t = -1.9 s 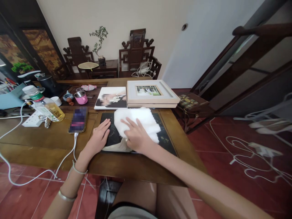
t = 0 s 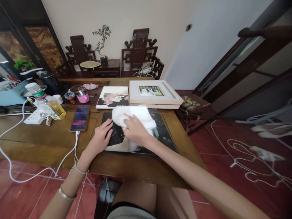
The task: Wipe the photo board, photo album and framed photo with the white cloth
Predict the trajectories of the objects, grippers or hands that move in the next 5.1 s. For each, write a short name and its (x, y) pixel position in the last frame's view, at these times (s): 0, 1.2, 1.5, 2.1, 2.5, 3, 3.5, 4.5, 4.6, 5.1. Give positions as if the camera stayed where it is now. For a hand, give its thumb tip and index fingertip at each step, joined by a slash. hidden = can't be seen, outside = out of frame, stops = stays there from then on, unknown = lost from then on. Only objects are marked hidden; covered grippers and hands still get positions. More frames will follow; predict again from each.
white cloth: (136, 116) (173, 149) (169, 116) (184, 157) (171, 122) (175, 134) (167, 133) (158, 137) (156, 126) (154, 142)
right hand: (124, 127)/(121, 126) (172, 181)/(169, 187) (161, 131)/(159, 133) (181, 190)/(182, 200) (164, 138)/(162, 143) (171, 156)/(171, 164) (164, 156)/(162, 161) (156, 162)/(152, 167) (150, 145)/(147, 148) (148, 168)/(144, 170)

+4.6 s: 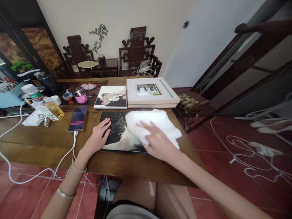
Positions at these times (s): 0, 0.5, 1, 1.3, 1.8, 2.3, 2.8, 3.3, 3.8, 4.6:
white cloth: (153, 125) (151, 140) (147, 116) (146, 127) (144, 117) (141, 142) (137, 111) (136, 142) (132, 112) (143, 123)
right hand: (147, 143)/(145, 146) (145, 166)/(142, 169) (138, 131)/(135, 132) (136, 148)/(132, 149) (137, 136)/(133, 136) (131, 175)/(128, 170) (128, 125)/(124, 123) (122, 174)/(120, 168) (120, 126)/(117, 122) (133, 143)/(129, 142)

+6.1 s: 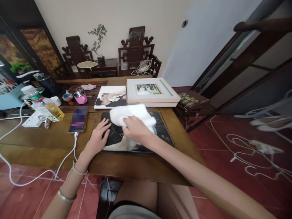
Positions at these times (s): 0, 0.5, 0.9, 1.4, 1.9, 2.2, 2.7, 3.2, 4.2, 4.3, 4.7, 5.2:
white cloth: (133, 114) (171, 128) (166, 119) (174, 147) (165, 114) (169, 129) (166, 115) (171, 150) (157, 118) (156, 114) (145, 142) (149, 115)
right hand: (126, 126)/(124, 127) (170, 149)/(167, 155) (161, 135)/(160, 139) (175, 176)/(172, 182) (159, 123)/(158, 126) (164, 150)/(161, 155) (158, 129)/(156, 133) (172, 183)/(169, 189) (149, 135)/(147, 139) (145, 126)/(142, 128) (147, 173)/(141, 175) (135, 129)/(133, 127)

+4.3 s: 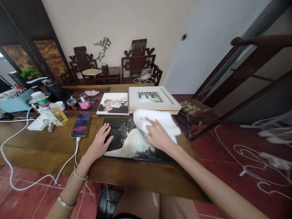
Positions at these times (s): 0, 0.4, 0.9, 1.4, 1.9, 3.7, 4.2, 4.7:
white cloth: (157, 122) (146, 150) (150, 123) (159, 149) (139, 126) hidden (253, 147) (226, 131)
wedding photo board: (136, 139) (136, 139) (136, 139) (136, 139) (136, 139) hidden (181, 121) (141, 142)
right hand: (146, 134)/(143, 135) (148, 182)/(142, 185) (137, 136)/(134, 134) (160, 178)/(155, 183) (127, 145)/(124, 143) unknown

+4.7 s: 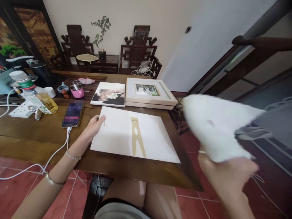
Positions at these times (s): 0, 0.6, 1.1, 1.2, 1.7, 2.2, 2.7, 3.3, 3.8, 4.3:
white cloth: (219, 127) (163, 127) (162, 127) (161, 123) (169, 147) (158, 118) (169, 144) (165, 137) (159, 117) (168, 140)
wedding photo board: (135, 134) (130, 130) (133, 131) stops
left hand: (107, 115)/(106, 118) (113, 126)/(105, 121) (112, 128)/(111, 119) (110, 128)/(111, 118) (109, 126)/(110, 117) stops
right hand: (197, 143)/(203, 127) (158, 145)/(155, 152) (157, 145)/(153, 151) (156, 140)/(151, 143) (165, 169)/(159, 174) (152, 134)/(148, 137) (167, 169)/(162, 174) (159, 157)/(154, 161) (150, 129)/(145, 129) (165, 165)/(160, 169)

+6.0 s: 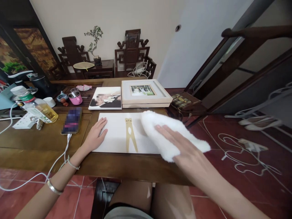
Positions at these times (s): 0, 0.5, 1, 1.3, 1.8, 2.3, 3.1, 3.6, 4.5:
white cloth: (171, 133) (158, 127) (154, 121) (152, 115) (161, 139) (145, 134) (138, 130) (132, 121) (129, 121)
right hand: (174, 151)/(159, 155) (154, 143)/(151, 150) (159, 135)/(150, 141) (155, 127)/(146, 132) (168, 161)/(158, 167) (134, 151)/(131, 154) (128, 146)/(124, 147) (125, 132)/(119, 133) (115, 131)/(113, 132)

